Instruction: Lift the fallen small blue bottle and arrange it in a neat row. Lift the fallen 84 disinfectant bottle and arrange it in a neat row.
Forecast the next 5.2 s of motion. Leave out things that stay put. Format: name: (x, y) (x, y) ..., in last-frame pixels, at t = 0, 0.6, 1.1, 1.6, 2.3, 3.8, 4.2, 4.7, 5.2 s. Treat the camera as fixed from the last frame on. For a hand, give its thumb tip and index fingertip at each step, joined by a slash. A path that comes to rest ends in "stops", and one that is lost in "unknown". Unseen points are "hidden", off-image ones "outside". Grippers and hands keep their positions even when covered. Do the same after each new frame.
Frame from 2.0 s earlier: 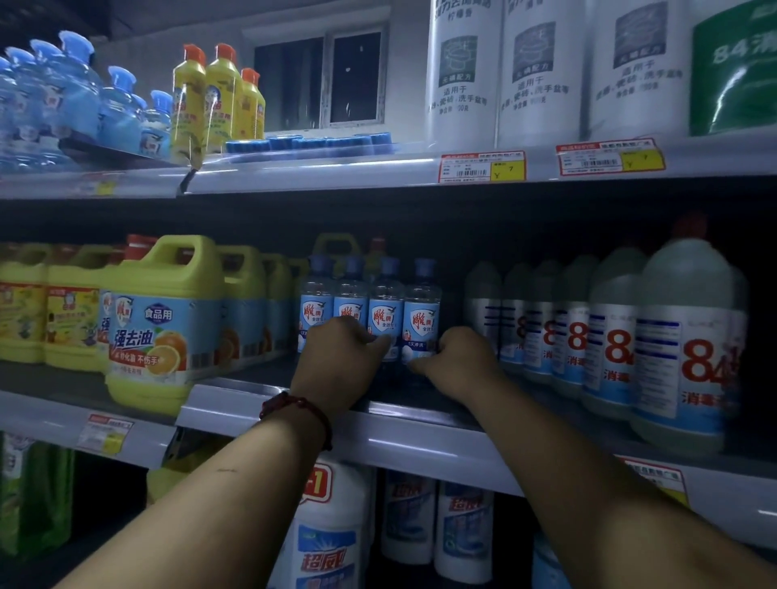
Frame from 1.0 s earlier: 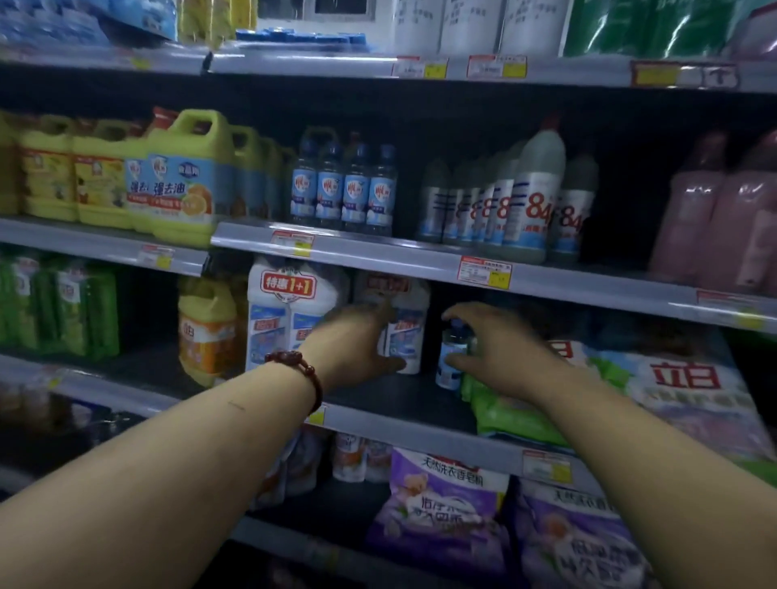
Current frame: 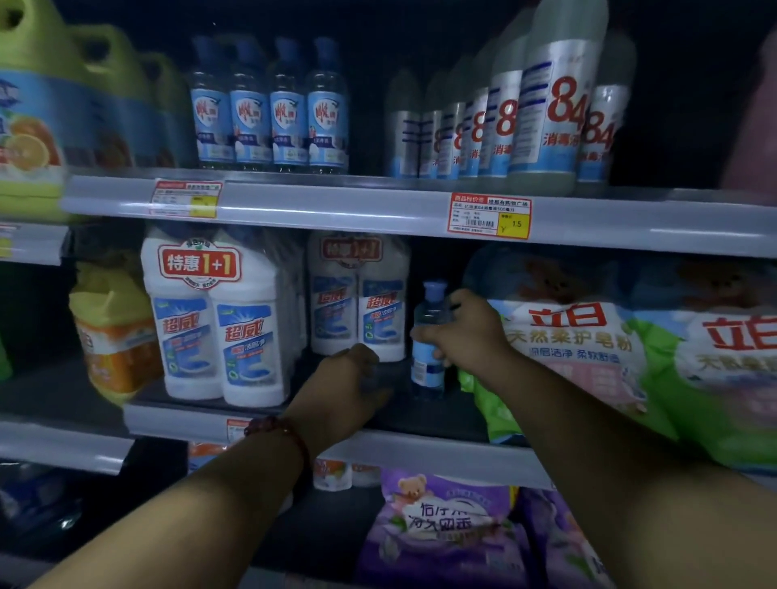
small blue bottle: (430, 340) (323, 356) (180, 148) (169, 77) (210, 110) stops
84 disinfectant bottle: (559, 85) (559, 85) (559, 85) (559, 85) (559, 85) (559, 100) stops
84 disinfectant bottle: (510, 97) (510, 97) (510, 97) (510, 97) (510, 97) (509, 98) (483, 96) (409, 109) (412, 112)
left hand: (389, 389)/(376, 372) (340, 406)/(333, 376) (161, 176)/(197, 171) (157, 91)/(162, 81) (200, 130)/(215, 130) (518, 161)/(513, 144) (512, 156)/(492, 141) (430, 163)/(393, 150) (423, 165)/(395, 158)
right hand: (413, 333)/(438, 318) (331, 324)/(341, 334) (210, 189)/(215, 171) (179, 105)/(188, 94) (213, 142)/(228, 125) (517, 152)/(522, 124) (510, 135)/(516, 123) (507, 147)/(565, 129) (445, 146)/(461, 117)

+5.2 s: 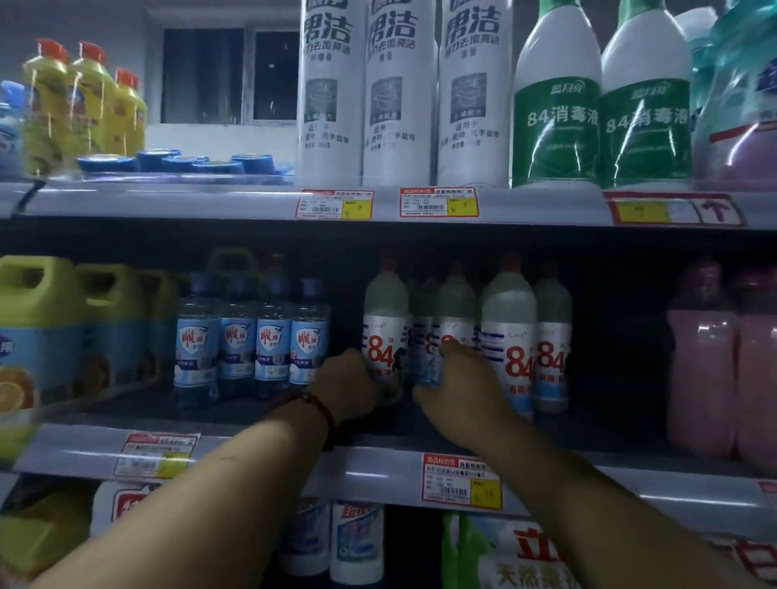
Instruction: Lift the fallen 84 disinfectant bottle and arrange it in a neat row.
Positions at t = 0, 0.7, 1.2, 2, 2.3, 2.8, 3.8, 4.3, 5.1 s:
84 disinfectant bottle: (509, 340) (509, 340) (509, 340) (509, 340) (509, 340) (509, 340) (497, 343) (471, 342) (410, 334)
84 disinfectant bottle: (455, 325) (454, 322) (453, 326) (425, 325) (413, 325) (386, 327) (362, 330) stops
left hand: (398, 383)/(371, 366) (381, 366)/(357, 351) (389, 370)/(358, 350) (392, 370)/(378, 357) (370, 355)/(367, 362) (409, 336)/(378, 334) (378, 356)/(349, 353) (369, 376)/(350, 352) (365, 373)/(346, 353)
right hand: (416, 380)/(429, 350) (429, 348)/(452, 302) (439, 350)/(454, 333) (401, 375)/(435, 350) (394, 381)/(421, 345) (379, 385)/(392, 345) (475, 352)/(520, 327) (449, 349)/(486, 329) (393, 359)/(419, 341)

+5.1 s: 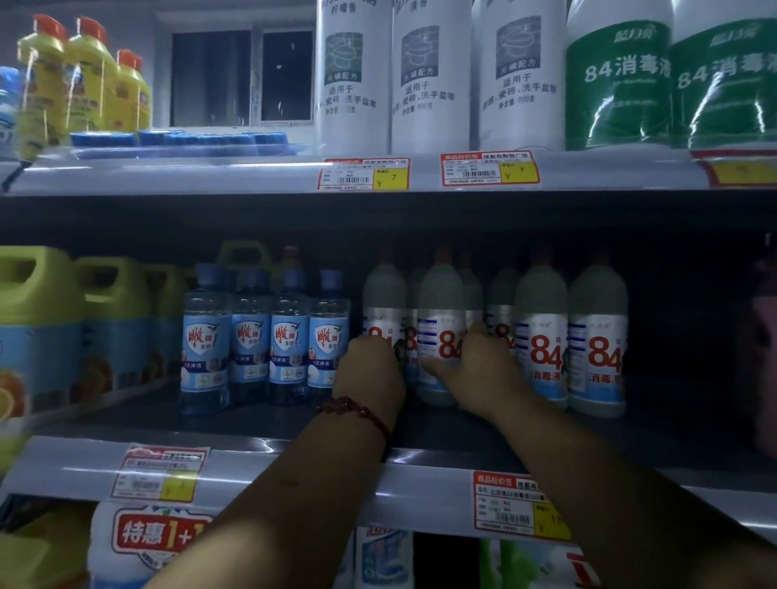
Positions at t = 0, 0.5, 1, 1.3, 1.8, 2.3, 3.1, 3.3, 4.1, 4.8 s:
84 disinfectant bottle: (540, 330) (540, 330) (540, 330) (540, 330) (540, 330) (574, 328) (544, 331) (541, 331) (496, 333) (495, 330)
left hand: (391, 374)/(369, 352) (394, 375)/(363, 344) (397, 379)/(364, 343) (397, 372)/(362, 339) (400, 373)/(365, 342) (435, 391)/(411, 368) (469, 384)/(420, 360) (470, 386)/(421, 358) (461, 378)/(399, 346) (405, 350)/(364, 342)
right hand: (423, 358)/(450, 338) (416, 367)/(445, 346) (422, 372)/(448, 347) (423, 372)/(449, 347) (424, 373)/(452, 345) (519, 335)/(534, 337) (510, 355)/(550, 341) (504, 368)/(541, 344) (470, 374)/(499, 344) (475, 373)/(499, 340)

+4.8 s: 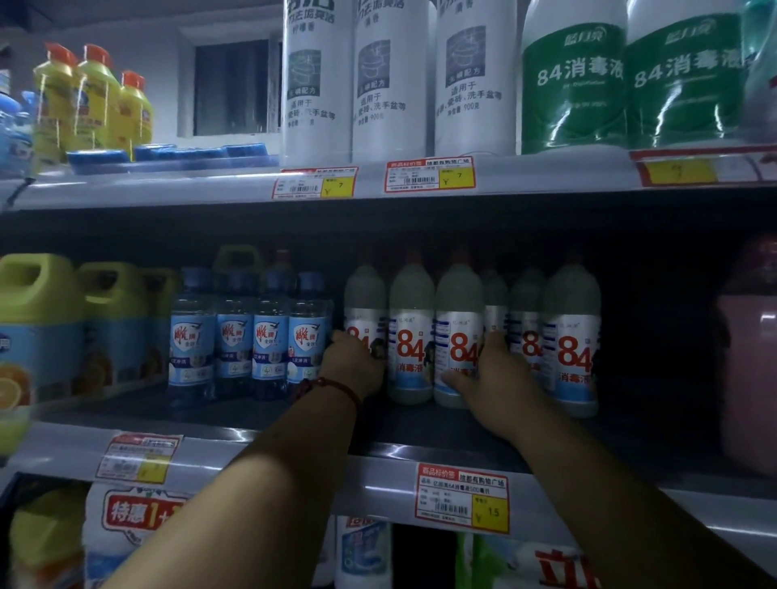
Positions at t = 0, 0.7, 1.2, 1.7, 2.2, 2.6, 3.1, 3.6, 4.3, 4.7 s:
84 disinfectant bottle: (412, 328) (412, 328) (412, 328) (412, 328) (412, 328) (412, 328) (412, 328) (412, 328) (430, 329) (428, 329)
84 disinfectant bottle: (365, 325) (367, 326) (365, 324) (366, 326) (366, 326) (366, 326) (366, 326) (369, 326) (386, 326) (383, 327)
84 disinfectant bottle: (571, 334) (571, 334) (571, 334) (572, 333) (540, 334) (530, 333) stops
left hand: (382, 349)/(345, 341) (387, 372)/(350, 348) (393, 384)/(371, 365) (515, 388)/(506, 367) (532, 402)/(534, 381) (511, 386)/(518, 398) (402, 390)/(362, 360) (430, 367)/(367, 337) (444, 372)/(379, 333) (384, 370)/(370, 341)
right hand: (445, 371)/(472, 339) (443, 371)/(469, 342) (439, 369)/(465, 344) (565, 355)/(604, 338) (537, 369)/(557, 353) (531, 370)/(542, 352) (528, 380)/(543, 349) stops

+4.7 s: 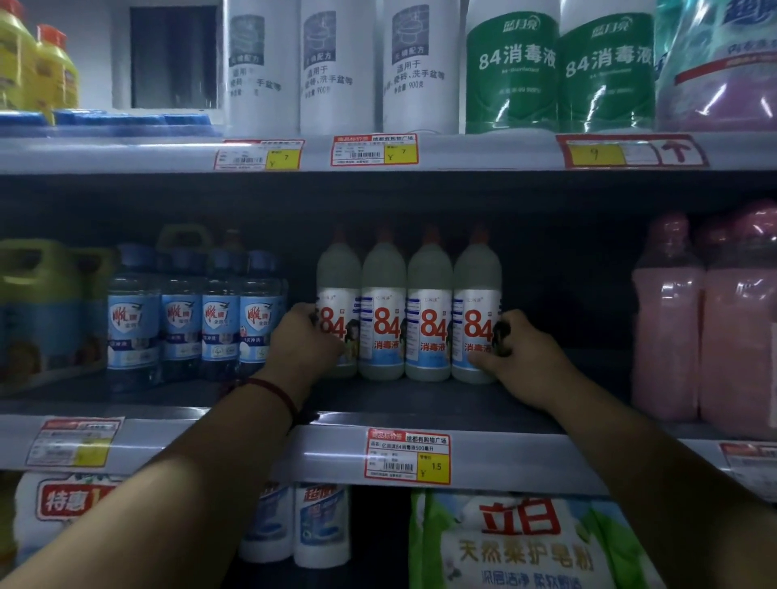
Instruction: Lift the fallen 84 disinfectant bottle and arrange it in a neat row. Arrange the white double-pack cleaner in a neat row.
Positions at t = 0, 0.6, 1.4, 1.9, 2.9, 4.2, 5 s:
white double-pack cleaner: (63, 508) (63, 508) (63, 508) (63, 508) (93, 576) (127, 529) (127, 529)
white double-pack cleaner: (296, 522) (296, 522) (296, 522) (296, 522) (296, 522) (290, 521) (294, 503)
left hand: (339, 348)/(326, 320) (345, 347)/(322, 317) (319, 437)/(306, 351) outside/(177, 577) outside outside/(238, 578) (187, 573)/(191, 570)
right hand: (472, 354)/(490, 324) (470, 355)/(489, 325) (408, 416)/(418, 332) outside/(251, 568) outside/(177, 568) (323, 575)/(345, 526) (319, 578)/(346, 540)

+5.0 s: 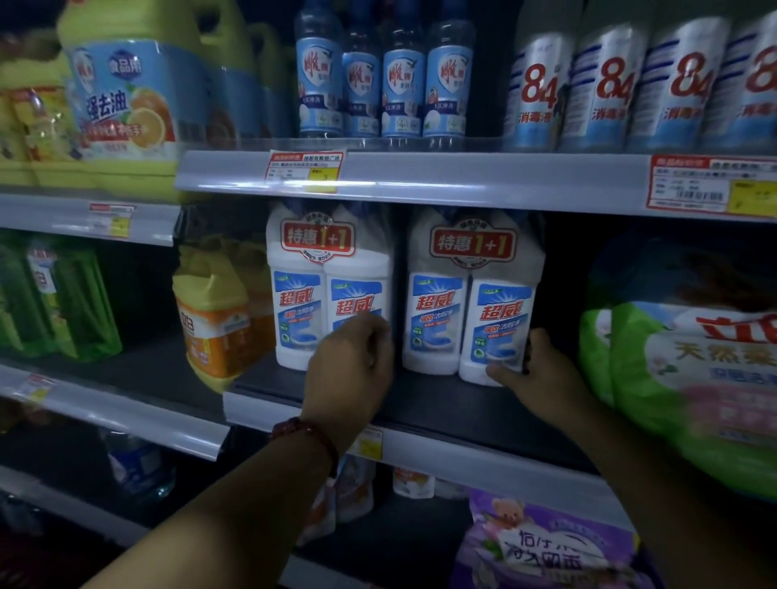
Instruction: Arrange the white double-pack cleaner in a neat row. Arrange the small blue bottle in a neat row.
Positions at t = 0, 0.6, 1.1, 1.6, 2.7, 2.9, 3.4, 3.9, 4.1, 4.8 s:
small blue bottle: (319, 70) (319, 70) (319, 70) (319, 70) (319, 70) (319, 70) (319, 70) (319, 70) (319, 70) (319, 86)
white double-pack cleaner: (471, 298) (465, 299) (457, 296) (456, 294) (452, 294) (452, 293) (449, 307) stops
left hand: (385, 332)/(388, 331) (344, 379)/(302, 322) (336, 381)/(298, 328) (328, 374)/(299, 336) (323, 370)/(306, 327) (322, 370)/(307, 328) (299, 355)/(290, 321) (299, 213)/(301, 206) (258, 79)/(262, 79) (289, 111)/(302, 114)
right hand: (488, 368)/(512, 344) (478, 368)/(503, 346) (463, 371)/(503, 335) (452, 368)/(474, 325) (446, 369)/(478, 327) (451, 372)/(475, 328) (461, 381)/(481, 354) (337, 278)/(351, 230) (316, 117)/(322, 99) (332, 129)/(342, 132)

